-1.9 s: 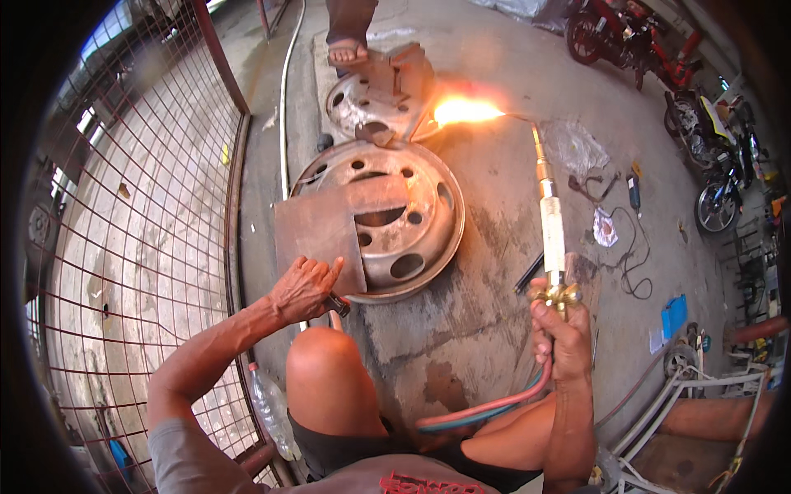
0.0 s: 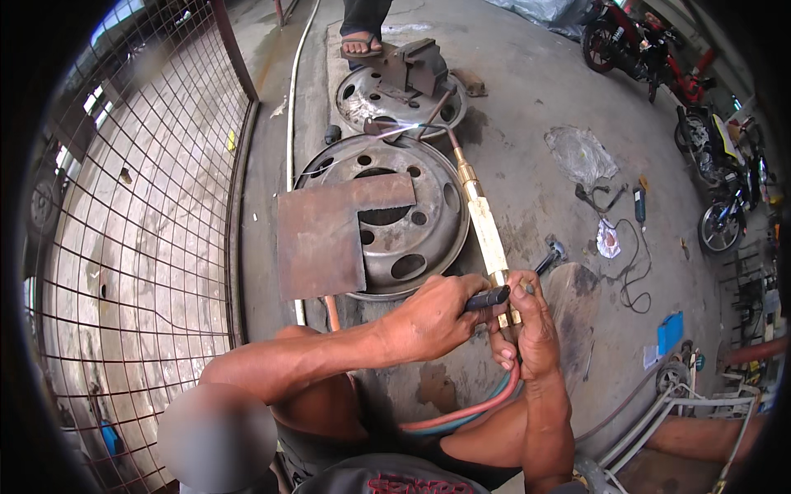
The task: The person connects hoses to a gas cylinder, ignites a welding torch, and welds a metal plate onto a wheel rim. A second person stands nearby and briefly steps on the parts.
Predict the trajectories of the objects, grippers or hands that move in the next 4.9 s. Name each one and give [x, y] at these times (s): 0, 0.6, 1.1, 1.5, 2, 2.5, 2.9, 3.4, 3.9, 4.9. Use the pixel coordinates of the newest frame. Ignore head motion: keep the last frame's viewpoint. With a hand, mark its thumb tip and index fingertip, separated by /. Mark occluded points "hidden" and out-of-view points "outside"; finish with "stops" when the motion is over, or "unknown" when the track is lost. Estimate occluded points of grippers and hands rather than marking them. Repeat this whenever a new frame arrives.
brass gas cutting torch: [487, 235] [505, 256] [486, 267] [472, 271] stops
small black lighter: [488, 298] [499, 217] [482, 225] [470, 233] stops
left hand: [487, 310]/[485, 292] [510, 219]/[499, 201] [487, 234]/[484, 234] [473, 240]/[465, 242] stops
right hand: [518, 284]/[510, 284] [523, 318]/[523, 309] [490, 323]/[500, 313] [477, 318]/[484, 314] stops

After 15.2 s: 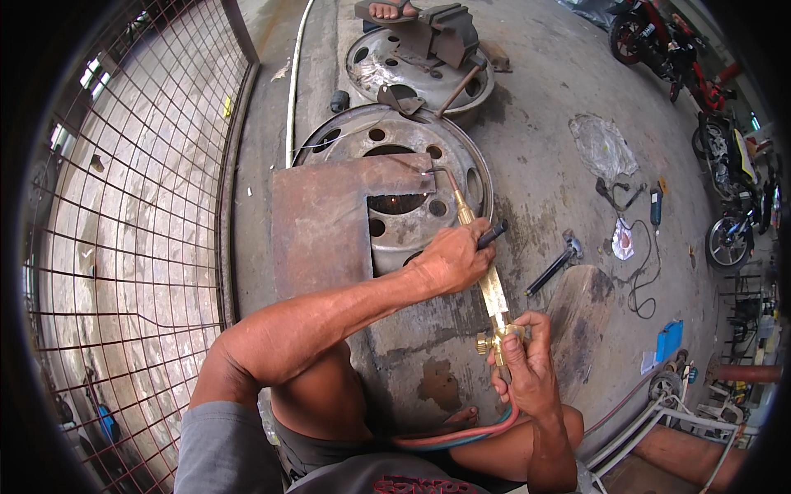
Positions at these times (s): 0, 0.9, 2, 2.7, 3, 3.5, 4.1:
right hand: [509, 335]/[513, 325] [507, 335]/[517, 325] [493, 349]/[511, 316] [482, 349]/[486, 355] [481, 353]/[492, 336] [506, 347]/[521, 325] [499, 346]/[520, 324]

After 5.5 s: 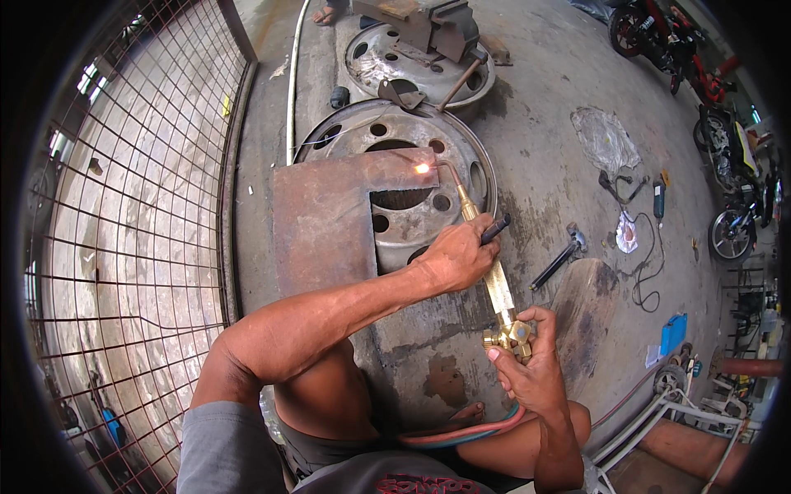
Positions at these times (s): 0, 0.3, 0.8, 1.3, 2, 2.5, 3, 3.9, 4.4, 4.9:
small black lighter: [494, 228] [494, 224] [494, 222] [493, 223] [493, 222] [491, 222] [490, 222] [493, 223] [485, 224] [476, 221]
right hand: [492, 350]/[518, 319] [497, 343]/[524, 311] [514, 334]/[525, 315] [514, 332]/[524, 315] [523, 327]/[518, 315] [524, 325]/[514, 314] [523, 325]/[512, 315] [521, 327]/[517, 315] [504, 332]/[517, 318] [498, 333]/[516, 318]

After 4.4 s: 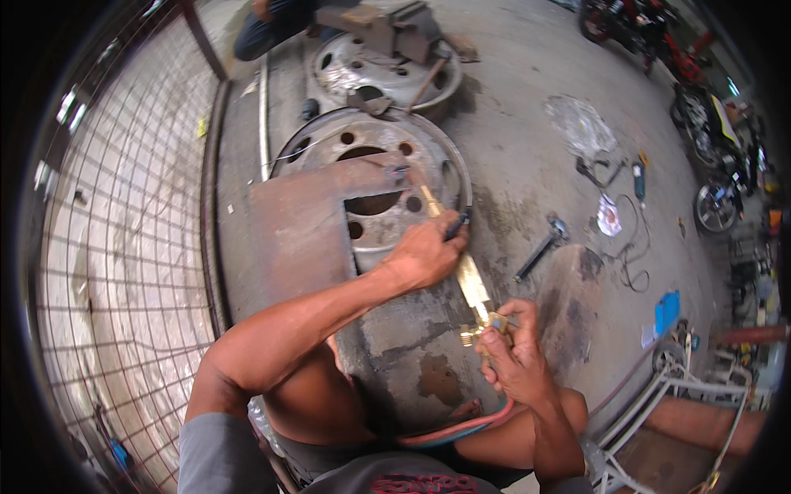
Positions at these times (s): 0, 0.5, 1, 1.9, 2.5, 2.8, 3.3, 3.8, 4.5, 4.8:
right hand: [484, 330]/[497, 315] [478, 332]/[495, 315] [479, 331]/[498, 304] [484, 343]/[481, 304] [466, 339]/[476, 318] [469, 335]/[473, 315] [478, 330]/[476, 315] [478, 331]/[479, 314] [467, 343]/[486, 303] [467, 343]/[485, 303]

